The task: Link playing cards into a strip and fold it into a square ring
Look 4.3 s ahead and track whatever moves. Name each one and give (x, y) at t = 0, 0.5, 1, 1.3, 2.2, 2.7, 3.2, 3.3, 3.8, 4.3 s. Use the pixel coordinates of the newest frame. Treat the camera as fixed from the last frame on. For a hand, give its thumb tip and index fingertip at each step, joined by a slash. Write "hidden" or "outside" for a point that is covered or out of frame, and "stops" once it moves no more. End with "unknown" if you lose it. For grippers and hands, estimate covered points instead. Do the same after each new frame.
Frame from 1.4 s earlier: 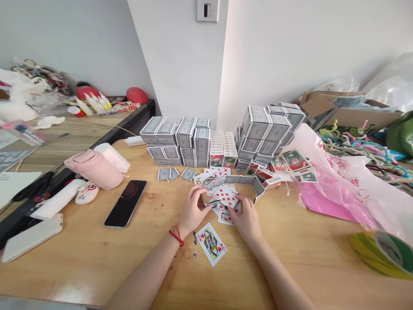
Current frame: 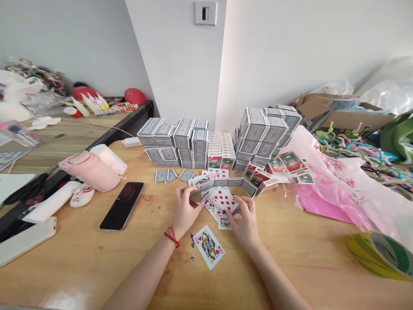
linked strip of folded playing cards: (223, 183) (220, 181) (218, 181) (216, 187) stops
left hand: (203, 201)/(198, 191) (202, 201)/(195, 185) (204, 204)/(200, 194) (205, 209)/(204, 201) (205, 210)/(207, 201) (206, 206)/(208, 209) (207, 206)/(209, 210) (208, 208)/(210, 210) (207, 204)/(207, 215) (210, 206)/(213, 210)
right hand: (231, 211)/(232, 198) (238, 206)/(246, 192) (233, 212)/(236, 198) (225, 218)/(228, 200) (230, 210)/(235, 197) (231, 210)/(232, 206) (231, 210)/(231, 205) (231, 210)/(230, 205) stops

